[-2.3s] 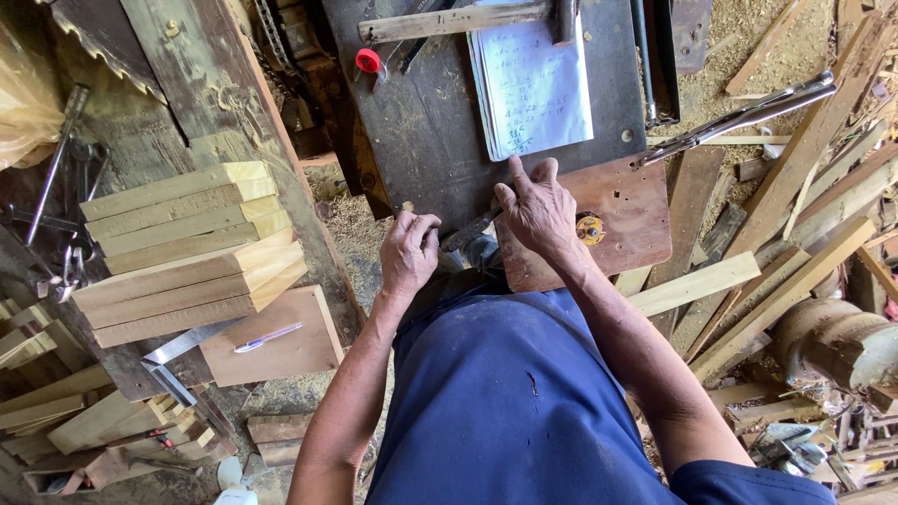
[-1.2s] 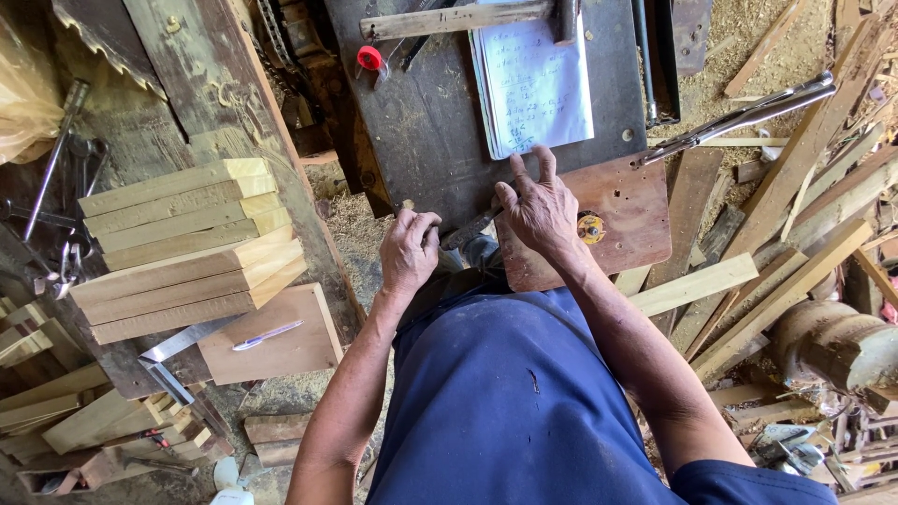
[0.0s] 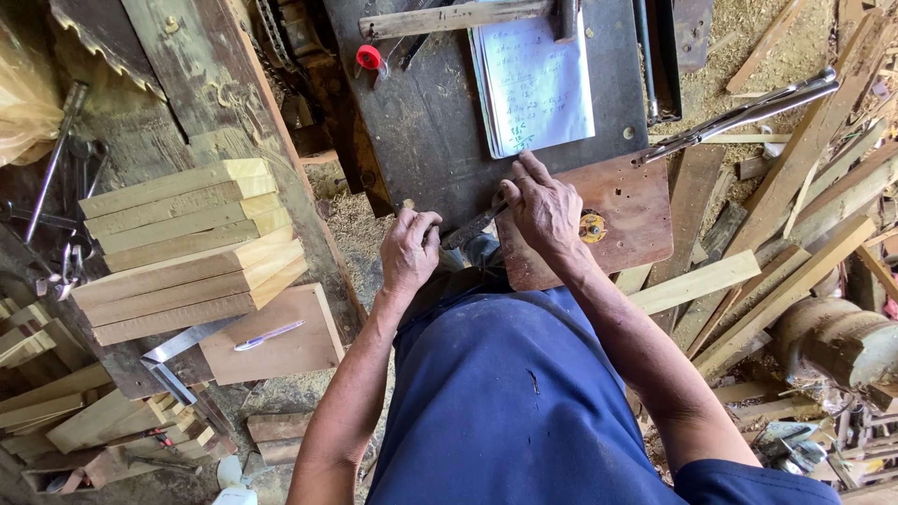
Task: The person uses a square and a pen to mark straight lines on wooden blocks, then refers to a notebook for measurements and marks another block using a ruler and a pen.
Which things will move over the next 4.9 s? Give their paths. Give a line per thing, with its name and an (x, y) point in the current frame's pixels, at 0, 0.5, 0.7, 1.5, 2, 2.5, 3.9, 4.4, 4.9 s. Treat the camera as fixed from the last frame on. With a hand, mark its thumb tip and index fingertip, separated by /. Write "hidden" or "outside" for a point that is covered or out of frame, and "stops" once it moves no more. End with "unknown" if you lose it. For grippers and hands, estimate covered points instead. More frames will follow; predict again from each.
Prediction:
left hand: (434, 231)/(438, 222) (435, 230)/(439, 223) (434, 229)/(438, 222) (434, 229)/(438, 221) (434, 230)/(438, 223) (434, 229)/(438, 223) (435, 229)/(438, 222) (413, 279)/(421, 273) (266, 339)/(255, 336)
right hand: (502, 184)/(514, 165) (504, 183)/(510, 168) (504, 183)/(510, 168) (504, 183)/(509, 169) (504, 183)/(508, 169) (503, 183)/(507, 170) (504, 180)/(515, 171) (520, 159)/(527, 156) (471, 193)/(470, 173)

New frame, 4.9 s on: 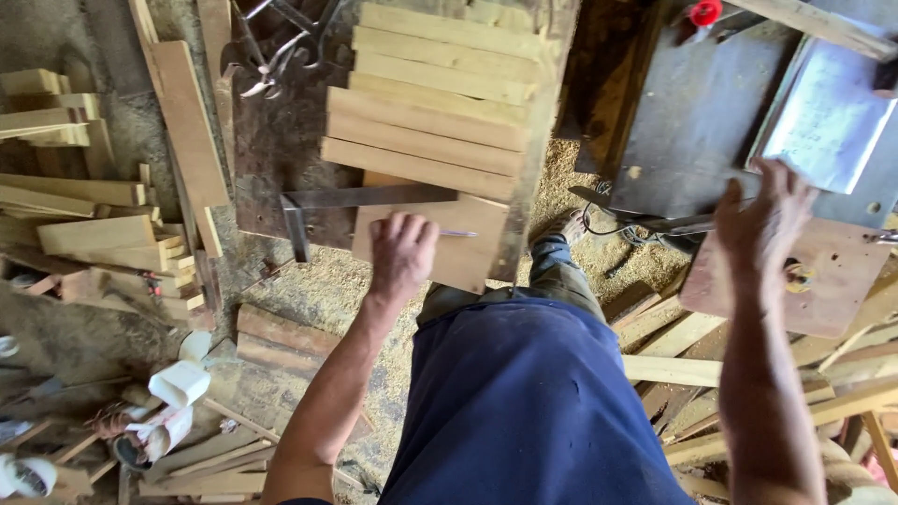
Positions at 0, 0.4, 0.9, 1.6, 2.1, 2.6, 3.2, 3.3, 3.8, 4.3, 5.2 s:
white and blue ballpoint pen: (446, 234) (480, 245) (531, 261) (485, 300) (483, 298) (475, 297) (462, 296) (464, 297) (415, 232) (404, 214) (401, 217)
metal try square: (358, 196) (358, 196) (370, 188) (398, 240) (414, 237) (416, 234) (416, 234) (416, 234) (385, 224) (376, 221) (374, 221)
left hand: (431, 231)/(428, 223) (454, 271)/(450, 266) (315, 207)/(313, 179) (337, 235)/(350, 216) (353, 231)/(358, 214) (356, 226)/(362, 211) (356, 224)/(362, 210) (356, 222)/(362, 211) (354, 218)/(356, 213) (354, 220)/(352, 215) (344, 209)/(347, 206)
right hand: (734, 184)/(743, 164) (467, 270)/(454, 247) (528, 230)/(521, 208) (491, 271)/(494, 261) (487, 266)/(492, 254) (485, 267)/(487, 252) (480, 263)/(480, 248) (481, 264)/(481, 250) (377, 217)/(377, 215) (375, 212)/(373, 202) (374, 215)/(374, 207)

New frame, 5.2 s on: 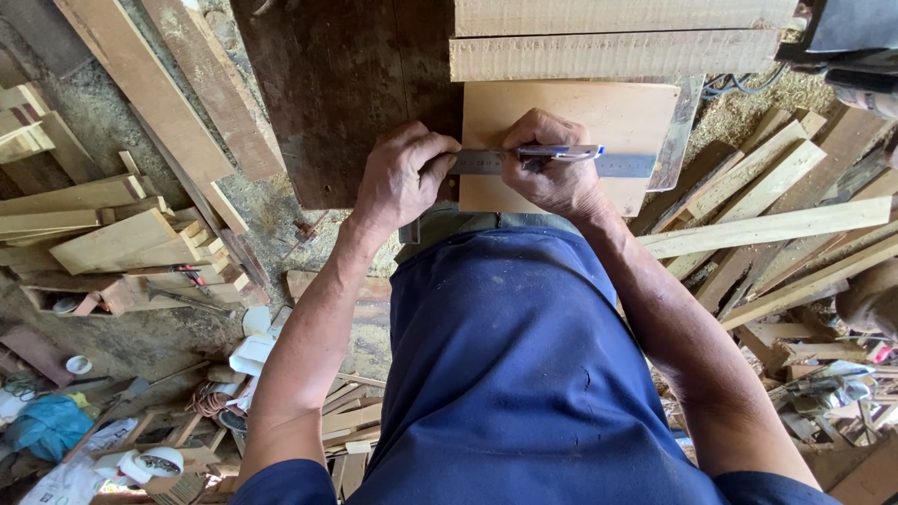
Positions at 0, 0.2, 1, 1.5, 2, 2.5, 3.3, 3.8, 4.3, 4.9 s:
white and blue ballpoint pen: (553, 151) (557, 141) (559, 123) (560, 123) (541, 154) (539, 162) (531, 164) (522, 159) stops
right hand: (502, 156)/(503, 145) (504, 154)/(502, 141) (508, 144)/(511, 129) (508, 144)/(510, 128) (493, 155)/(495, 143) (491, 160)/(496, 156) (480, 162)/(486, 154) (474, 156)/(482, 151) stops

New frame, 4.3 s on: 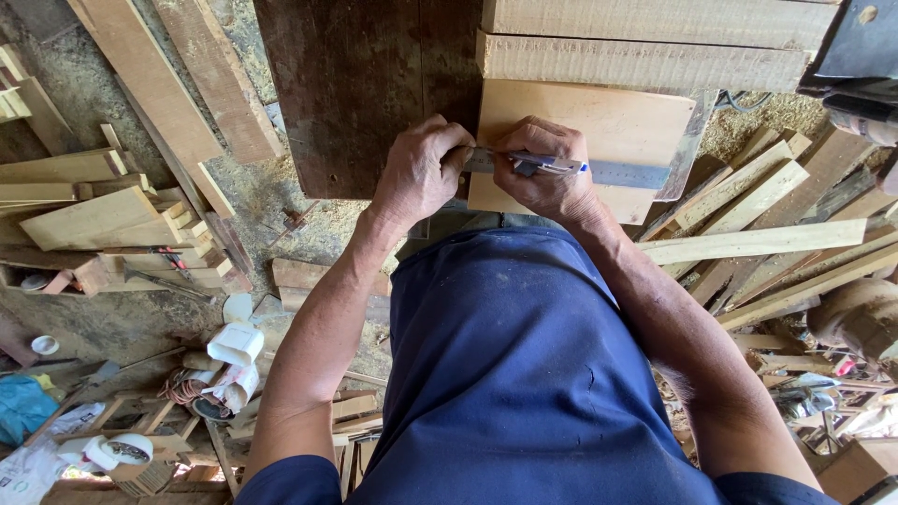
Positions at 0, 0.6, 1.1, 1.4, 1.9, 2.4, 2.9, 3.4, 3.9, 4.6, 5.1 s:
white and blue ballpoint pen: (537, 160) (536, 160) (551, 146) (538, 159) (536, 160) (537, 160) (658, 199) (709, 227) (712, 226) (558, 148) (562, 141)
metal try square: (485, 160) (484, 160) (490, 161) (483, 160) (483, 161) (482, 162) (539, 167) (556, 169) (558, 169) (501, 162) (502, 162)
right hand: (488, 155)/(500, 151) (488, 153)/(500, 150) (501, 146)/(506, 141) (491, 153)/(498, 148) (488, 155)/(498, 151) (490, 152)/(496, 147) (609, 146)/(605, 123) (687, 200)/(688, 195) (685, 230)/(694, 187) (511, 144)/(516, 132) (517, 137)/(519, 130)

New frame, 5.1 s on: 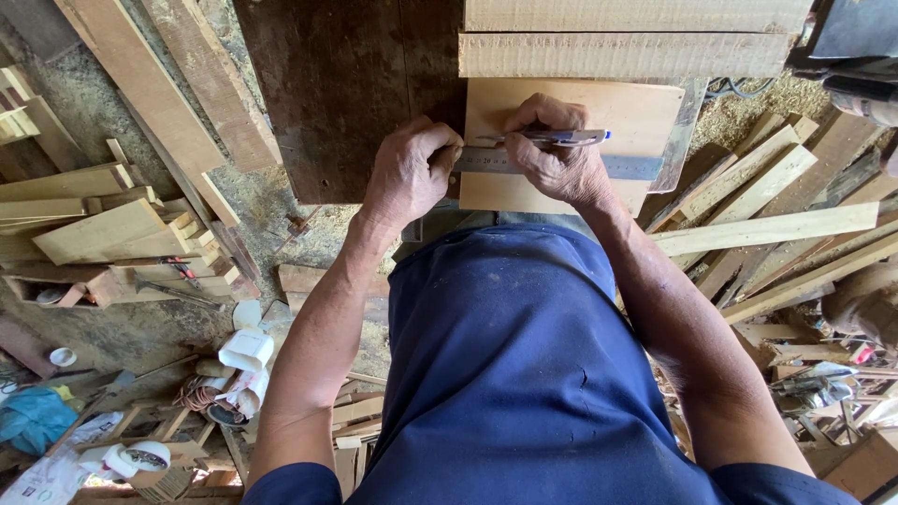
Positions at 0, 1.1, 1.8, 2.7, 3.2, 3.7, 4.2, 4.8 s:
white and blue ballpoint pen: (550, 136) (528, 159) (584, 154) (541, 179) (475, 154) (372, 137) (364, 133) (341, 190)
metal try square: (491, 160) (478, 160) (513, 160) (443, 265) (378, 198) (303, 125) (328, 105) (312, 109)
thin rectangular wooden board: (595, 123) (595, 123) (545, 144) (490, 191) (457, 191) (357, 171) (334, 159) (339, 169)
left hand: (457, 149)/(457, 150) (458, 150)/(458, 149) (457, 149)/(459, 155) (394, 307)/(396, 304) (368, 269)/(367, 262) (317, 226)/(324, 224) (328, 207)/(328, 213) (310, 214)/(303, 222)
right hand: (504, 134)/(506, 127) (488, 152)/(497, 151) (547, 143)/(551, 142) (497, 187)/(518, 175) (448, 160)/(451, 150) (349, 136)/(355, 139) (333, 144)/(343, 134) (318, 240)/(322, 188)

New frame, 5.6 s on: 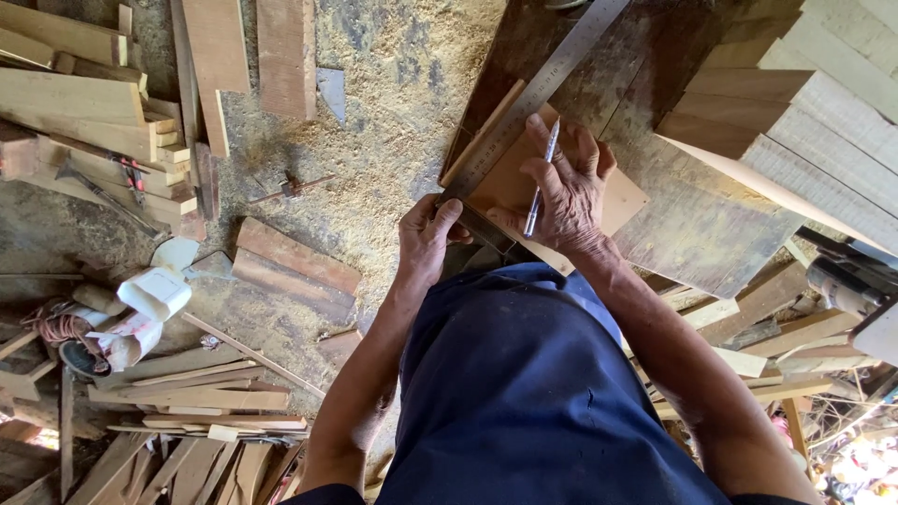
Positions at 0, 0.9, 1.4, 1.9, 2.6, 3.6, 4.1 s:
white and blue ballpoint pen: (542, 177) (539, 175) (543, 185) (543, 183) (543, 184) (514, 180) (526, 145)
metal try square: (522, 109) (524, 104) (528, 111) (533, 109) (529, 107) (534, 103) (540, 97)
thin rectangular wooden board: (540, 180) (518, 174) stops
left hand: (457, 201)/(460, 206) (455, 197)/(449, 188) (457, 201)/(446, 167) (457, 201)/(447, 169) (459, 201)/(447, 168) (461, 201)/(443, 170) (498, 211)/(495, 211)
right hand: (492, 211)/(523, 168) (486, 211)/(520, 170) (491, 216)/(525, 178) (489, 215)/(526, 178) (490, 215)/(527, 178) (463, 238)/(500, 175) (511, 222)/(503, 164)

